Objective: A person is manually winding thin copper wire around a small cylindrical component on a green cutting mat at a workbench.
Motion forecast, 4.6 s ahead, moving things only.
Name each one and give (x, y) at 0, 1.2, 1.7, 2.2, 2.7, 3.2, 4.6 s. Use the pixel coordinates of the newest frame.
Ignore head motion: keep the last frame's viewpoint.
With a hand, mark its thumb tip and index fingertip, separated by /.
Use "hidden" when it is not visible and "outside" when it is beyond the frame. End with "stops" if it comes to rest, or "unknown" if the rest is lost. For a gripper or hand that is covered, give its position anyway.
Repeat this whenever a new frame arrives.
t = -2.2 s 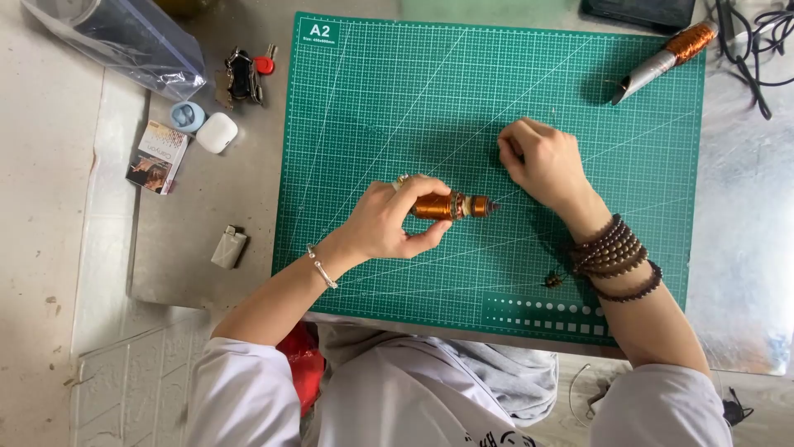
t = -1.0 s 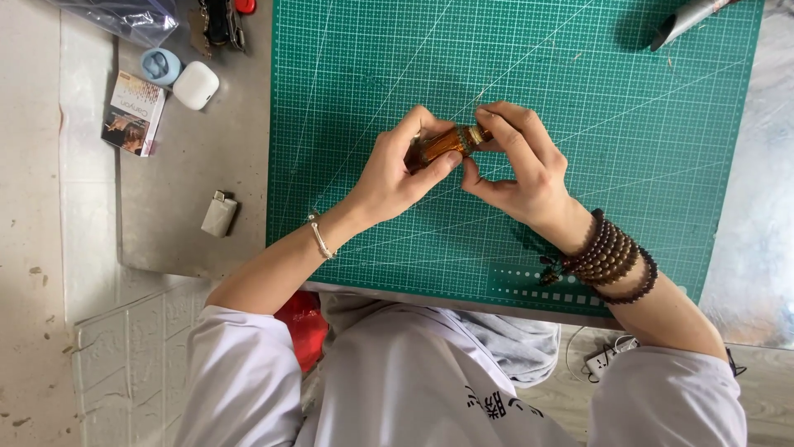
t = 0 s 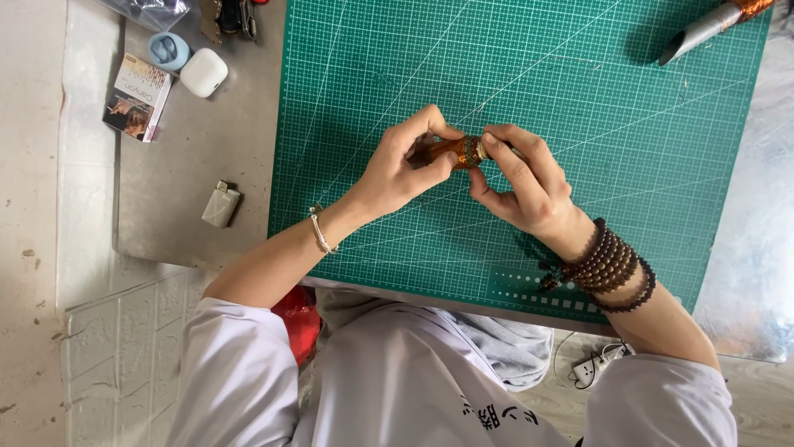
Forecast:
copper-wound motor rotor: (457, 153) (456, 155) (454, 157) (460, 153) (465, 155) (451, 126) (464, 175)
left hand: (454, 160)/(459, 148) (450, 159)/(457, 148) (451, 167)/(456, 150) (460, 168)/(460, 145) (469, 177)/(463, 145) (453, 142)/(451, 126) (472, 197)/(469, 166)
right hand: (474, 162)/(486, 135) (473, 164)/(482, 137) (472, 166)/(476, 150) (471, 162)/(479, 134) (496, 137)/(480, 102) (479, 151)/(469, 146) (476, 155)/(475, 160)

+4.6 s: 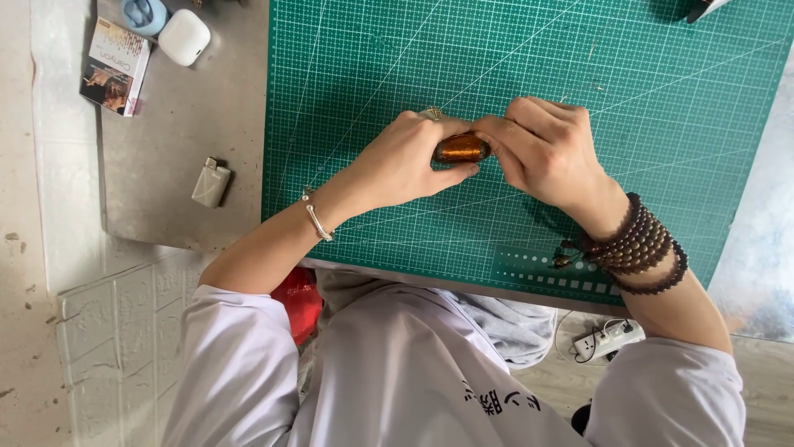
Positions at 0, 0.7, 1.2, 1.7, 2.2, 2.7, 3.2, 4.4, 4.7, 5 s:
copper-wound motor rotor: (469, 149) (478, 157) (481, 163) (487, 176) (490, 189) (495, 198) (491, 198) (472, 143) (465, 105) (455, 83)
left hand: (478, 173)/(474, 139) (479, 175)/(482, 133) (481, 177)/(477, 141) (484, 189)/(501, 156) (488, 199)/(504, 168) (486, 210)/(502, 177) (486, 211)/(486, 174) (476, 167)/(478, 121) (465, 129)/(466, 94) (444, 105)/(464, 70)
right hand: (482, 126)/(481, 132) (494, 119)/(491, 121) (498, 114)/(495, 119) (496, 116)/(490, 122) (505, 98)/(502, 105) (530, 67)/(521, 77) (539, 58)/(537, 68) (498, 129)/(487, 124) (483, 134)/(474, 127) (486, 126)/(479, 125)

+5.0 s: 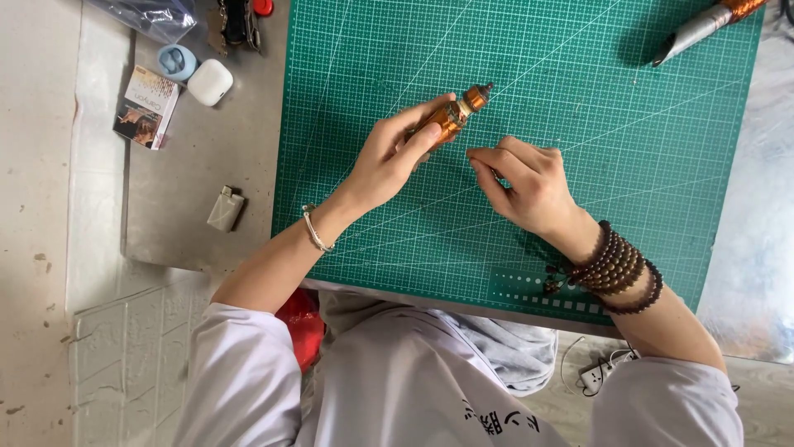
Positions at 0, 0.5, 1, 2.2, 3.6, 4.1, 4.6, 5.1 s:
copper-wound motor rotor: (447, 119) (454, 141) (460, 176) (469, 194) (479, 210) (468, 204) (438, 172) (456, 179)
left hand: (437, 138)/(454, 108) (446, 157)/(455, 127) (469, 193)/(468, 162) (466, 208)/(473, 183) (469, 223)/(482, 197) (460, 222)/(472, 189) (438, 189)/(441, 150) (455, 198)/(458, 160)
right hand: (475, 155)/(469, 155) (472, 158)/(468, 164) (474, 156)/(473, 162) (484, 146)/(480, 151) (489, 150)/(486, 155) (514, 123)/(514, 130) (533, 106)/(524, 103) (478, 159)/(470, 152)

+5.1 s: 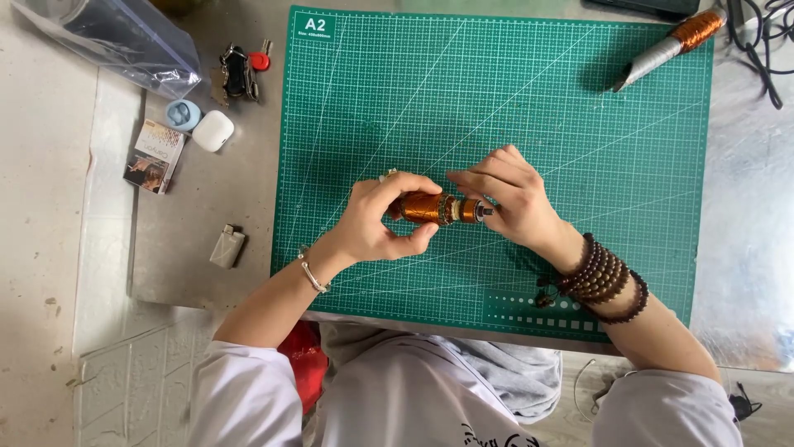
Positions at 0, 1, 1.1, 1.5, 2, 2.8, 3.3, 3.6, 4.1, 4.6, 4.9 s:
copper-wound motor rotor: (438, 207) (423, 151) (423, 152) (429, 156) (436, 164) (456, 208) (458, 213) (454, 204) (422, 158) (417, 142) (435, 172)
left hand: (439, 225)/(439, 190) (426, 166)/(416, 139) (426, 167)/(419, 141) (430, 173)/(425, 143) (431, 186)/(435, 152) (459, 224)/(461, 194) (459, 232)/(463, 200) (450, 217)/(456, 195) (426, 164)/(427, 161) (418, 148)/(424, 154) (439, 184)/(440, 168)
right hand: (459, 188)/(452, 182) (452, 192)/(447, 194) (452, 192)/(447, 194) (454, 194)/(451, 195) (453, 192)/(452, 196) (464, 175)/(467, 180) (465, 171)/(468, 176) (471, 175)/(470, 181) (451, 217)/(449, 218) (443, 228)/(439, 226) (453, 213)/(444, 218)

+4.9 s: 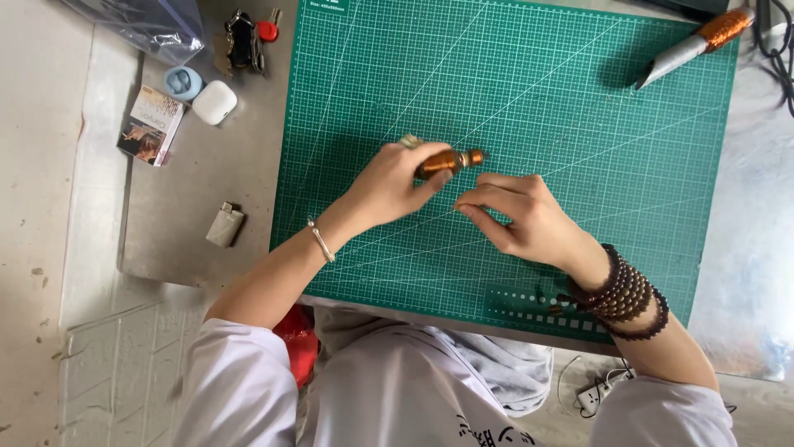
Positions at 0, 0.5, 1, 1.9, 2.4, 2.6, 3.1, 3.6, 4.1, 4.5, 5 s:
copper-wound motor rotor: (447, 161) (472, 205) (474, 213) (469, 207) (471, 210) (474, 217) (480, 234) (481, 237) (485, 245) (482, 244) (443, 219)
left hand: (451, 175)/(452, 158) (472, 223)/(474, 196) (477, 233)/(480, 197) (467, 225)/(471, 190) (467, 229)/(472, 192) (469, 236)/(471, 197) (477, 257)/(478, 213) (478, 259)/(481, 213) (480, 265)/(485, 219) (479, 263)/(480, 222) (440, 246)/(437, 197)
right hand: (465, 205)/(455, 210) (485, 169)/(474, 171) (484, 161)/(479, 168) (488, 164)/(487, 168) (499, 149)/(495, 151) (502, 142)/(499, 146) (508, 136)/(510, 142) (559, 103)/(552, 113) (535, 112)/(533, 116) (532, 111)/(530, 116) (539, 107)/(537, 114)

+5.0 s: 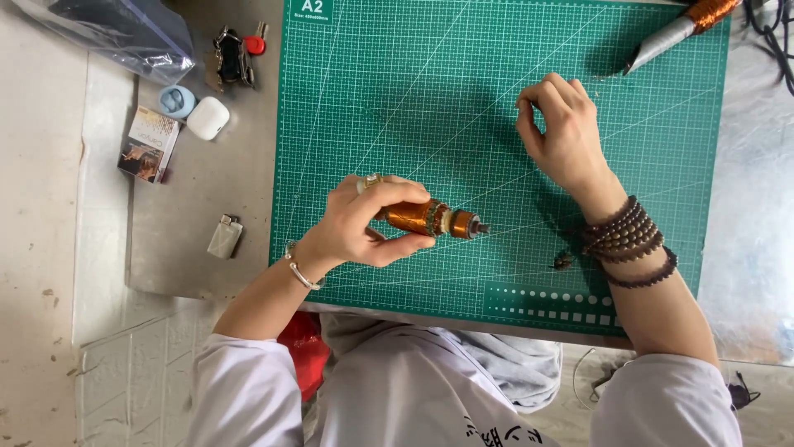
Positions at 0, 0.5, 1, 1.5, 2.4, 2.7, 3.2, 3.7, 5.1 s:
copper-wound motor rotor: (431, 219) (368, 201) (344, 191) (417, 172) (439, 201) (442, 204) (437, 199) (440, 208) (438, 212)
left hand: (430, 246)/(422, 197) (365, 225)/(356, 170) (345, 223)/(332, 162) (423, 192)/(414, 153) (443, 220)/(443, 185) (445, 223)/(443, 189) (440, 217)/(438, 183) (444, 223)/(445, 189) (444, 230)/(446, 193)
right hand: (526, 100)/(523, 107) (535, 91)/(532, 101) (563, 81)/(560, 86) (493, 193)/(511, 89) (459, 169)/(451, 153) (456, 194)/(452, 185) (469, 198)/(465, 184) (483, 185)/(477, 187) (484, 180)/(481, 180)

